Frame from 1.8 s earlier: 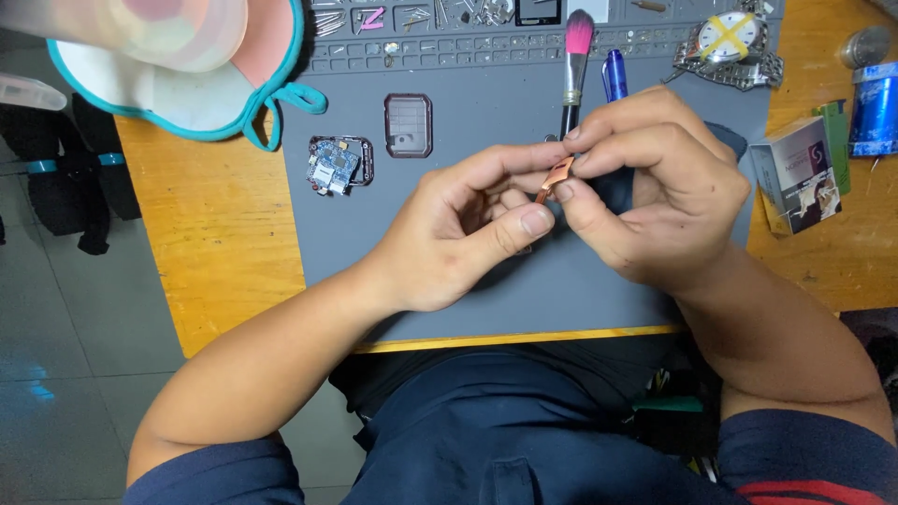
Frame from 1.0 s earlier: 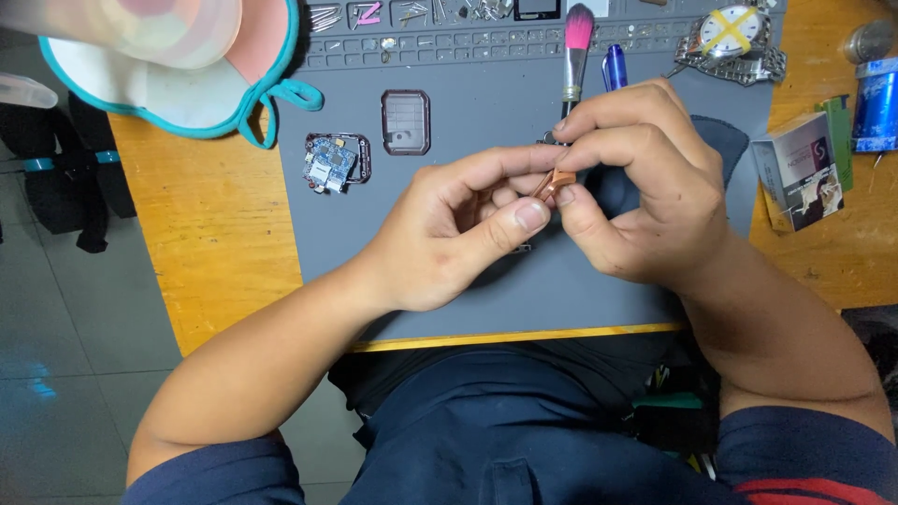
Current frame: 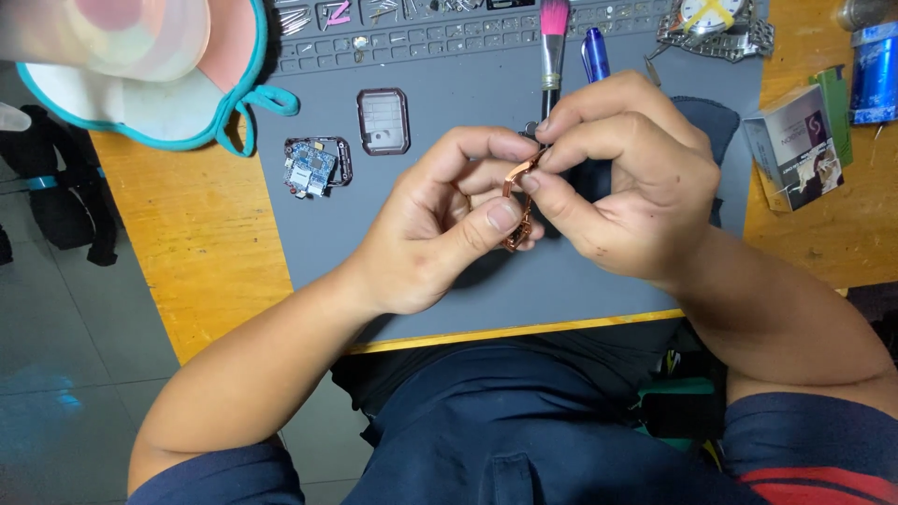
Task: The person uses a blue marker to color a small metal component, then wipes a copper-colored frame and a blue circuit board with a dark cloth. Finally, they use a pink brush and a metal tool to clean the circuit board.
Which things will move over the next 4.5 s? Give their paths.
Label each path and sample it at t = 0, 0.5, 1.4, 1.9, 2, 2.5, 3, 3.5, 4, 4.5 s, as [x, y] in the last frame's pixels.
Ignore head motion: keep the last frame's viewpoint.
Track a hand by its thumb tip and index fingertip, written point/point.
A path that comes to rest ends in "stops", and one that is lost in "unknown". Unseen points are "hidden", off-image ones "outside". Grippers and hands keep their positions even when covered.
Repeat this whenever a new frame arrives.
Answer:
copper watch frame: [519, 196] [520, 195] [517, 195] [513, 200] [514, 197] [519, 186] [518, 177] [509, 188] [495, 182] [505, 194]
left hand: [510, 213]/[527, 155] [516, 217]/[526, 157] [514, 221]/[518, 158] [491, 205]/[518, 153] [492, 202]/[520, 150] [523, 230]/[515, 155] [525, 217]/[524, 155] [491, 183]/[521, 146] [465, 143]/[511, 151] [493, 180]/[519, 163]
right hand: [523, 163]/[549, 161] [523, 161]/[546, 160] [526, 163]/[543, 157] [520, 165]/[559, 149] [517, 152]/[548, 149] [526, 150]/[543, 155] [528, 157]/[540, 157] [522, 151]/[540, 145] [515, 149]/[528, 140] [524, 152]/[534, 146]

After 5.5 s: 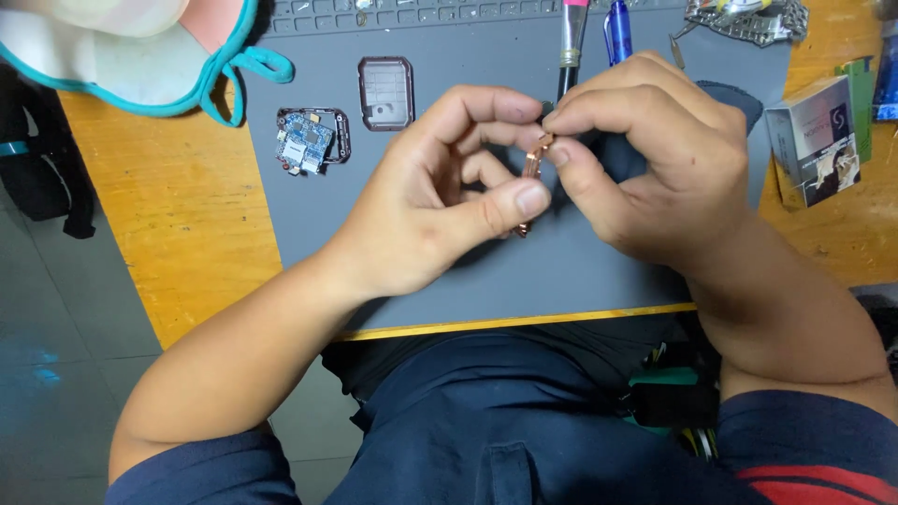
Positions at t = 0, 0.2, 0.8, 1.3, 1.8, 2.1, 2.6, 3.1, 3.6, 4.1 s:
copper watch frame: [533, 171] [544, 179] [529, 198] [529, 191] [547, 206] [531, 194] [509, 173] [489, 184] [489, 192] [489, 192]
dark cloth: [730, 101] [730, 101] [730, 101] [730, 101] [730, 101] [730, 101] [730, 101] [730, 101] [730, 101] [645, 142]
left hand: [536, 200]/[532, 116] [554, 238]/[529, 126] [537, 251]/[539, 123] [542, 246]/[538, 109] [553, 253]/[562, 185] [523, 197]/[545, 144] [490, 154]/[530, 141] [403, 107]/[373, 97] [326, 173]/[293, 111] [325, 183]/[273, 147]
right hand: [550, 121]/[556, 125] [578, 160]/[578, 141] [580, 181]/[568, 175] [568, 170]/[561, 171] [585, 203]/[622, 158] [548, 146]/[589, 119] [530, 133]/[528, 113] [493, 150]/[487, 146] [536, 115]/[542, 96] [615, 220]/[622, 157]

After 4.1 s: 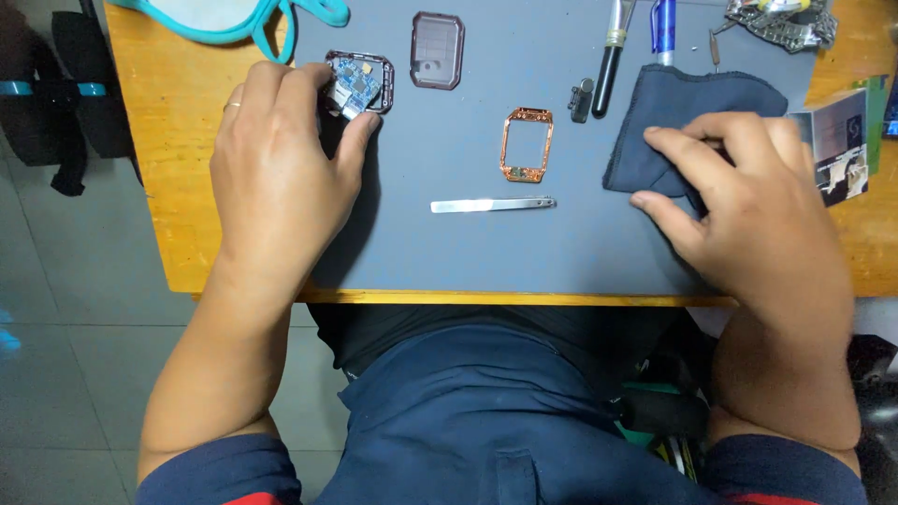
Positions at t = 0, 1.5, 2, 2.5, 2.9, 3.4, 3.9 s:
blue circuit board: [354, 86] [456, 152] [484, 137] [552, 116] [579, 127] [576, 106] [570, 101]
dark cloth: [681, 119] hidden [810, 158] [857, 150] [591, 77] [585, 72] [595, 59]
left hand: [367, 122]/[325, 76] [366, 131]/[344, 65] [487, 159]/[456, 118] [549, 132]/[549, 104] [578, 121]/[570, 83] [570, 118]/[563, 97] [557, 113]/[543, 88]

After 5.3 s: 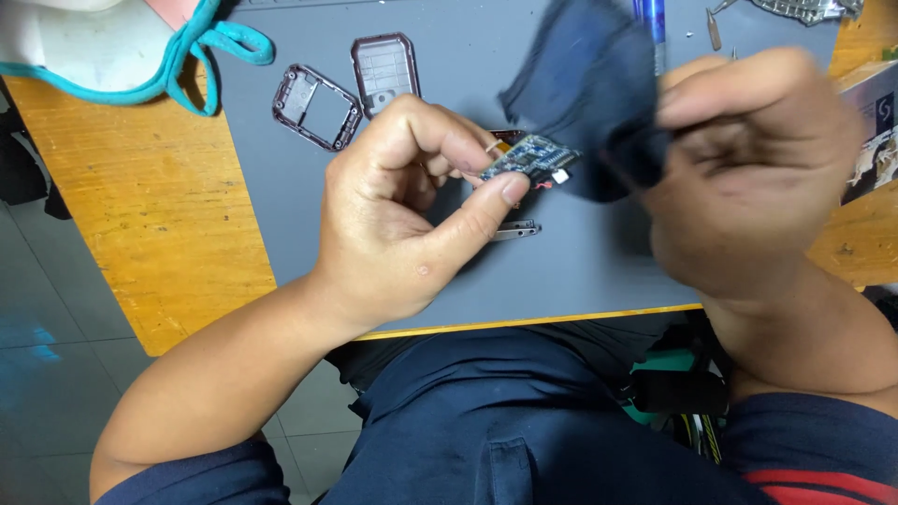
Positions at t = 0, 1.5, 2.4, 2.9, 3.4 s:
dark cloth: [589, 91] [550, 112] [568, 126] [574, 103] [580, 111]
left hand: [516, 183]/[479, 170] [505, 176]/[488, 158] [505, 172]/[490, 183] [514, 180]/[507, 175] [504, 176]/[499, 164]
right hand: [624, 146]/[673, 123] [564, 201]/[614, 160] [587, 159]/[651, 137] [584, 175]/[644, 139] [594, 152]/[656, 137]

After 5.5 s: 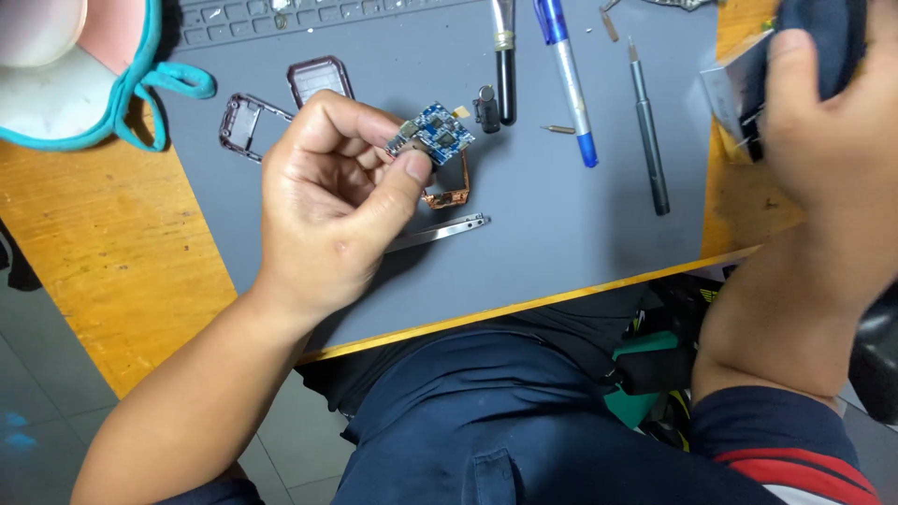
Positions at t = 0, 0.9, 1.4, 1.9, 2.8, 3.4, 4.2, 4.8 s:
blue circuit board: [434, 135] [423, 122] [437, 127] [442, 132] [420, 79] [443, 77] [459, 90] [458, 92]
dark cloth: [821, 42] [813, 117] stops
pink-bristled brush: [504, 49] [504, 49] [504, 49] [564, 11] [543, 51] outside [519, 67] [541, 123]
left hand: [421, 160]/[392, 151] [400, 134]/[423, 120] [394, 119]/[434, 100] [414, 134]/[430, 99] [413, 97]/[393, 29] [413, 78]/[421, 30] [435, 99]/[443, 60] [446, 87]/[475, 56]
right hand: [798, 34]/outside [656, 111]/[679, 70] [586, 89]/[500, 83] [583, 38]/[544, 3] [497, 78]/[545, 33] [540, 38]/outside [485, 85]/[483, 53] [519, 127]/[516, 99]

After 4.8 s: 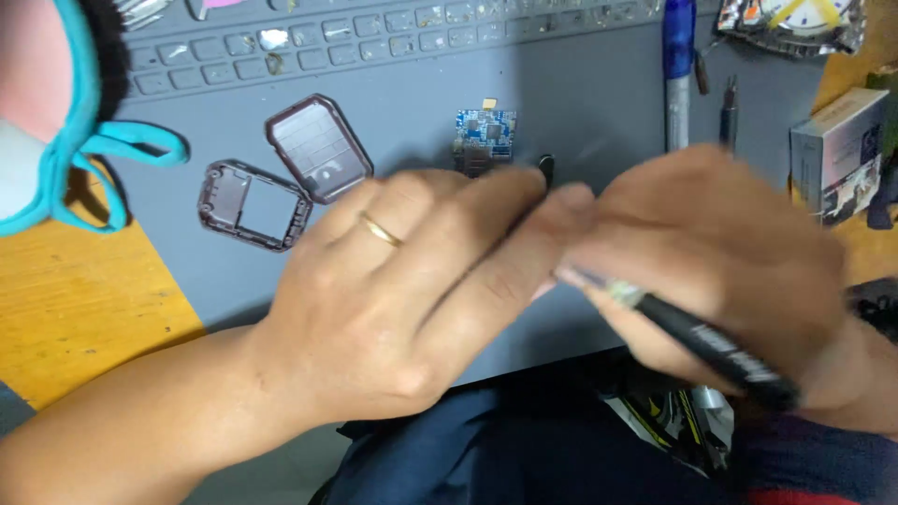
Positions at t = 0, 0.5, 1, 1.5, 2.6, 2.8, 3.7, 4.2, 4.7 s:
pink-bristled brush: [659, 311] [459, 161] [467, 95] [417, 159] [437, 133] [438, 134] [455, 154] stops
gray precision screwdriver: [728, 119] [727, 163] [715, 170] [698, 180] [672, 204] [674, 208] [691, 221] [693, 215] [691, 205]
left hand: [522, 245]/[567, 194] [448, 202]/[452, 191] [437, 172]/[409, 151] [469, 105]/[458, 127] [457, 92]/[455, 133] [453, 94]/[453, 134] [467, 104]/[460, 136] stops
right hand: [591, 237]/[596, 211] [723, 213]/[768, 143] [842, 209]/[821, 159] [622, 170]/[620, 122] [600, 196]/[580, 142] [598, 210]/[582, 148] [605, 202]/[589, 140] [600, 181]/[583, 138] [600, 170]/[582, 129]

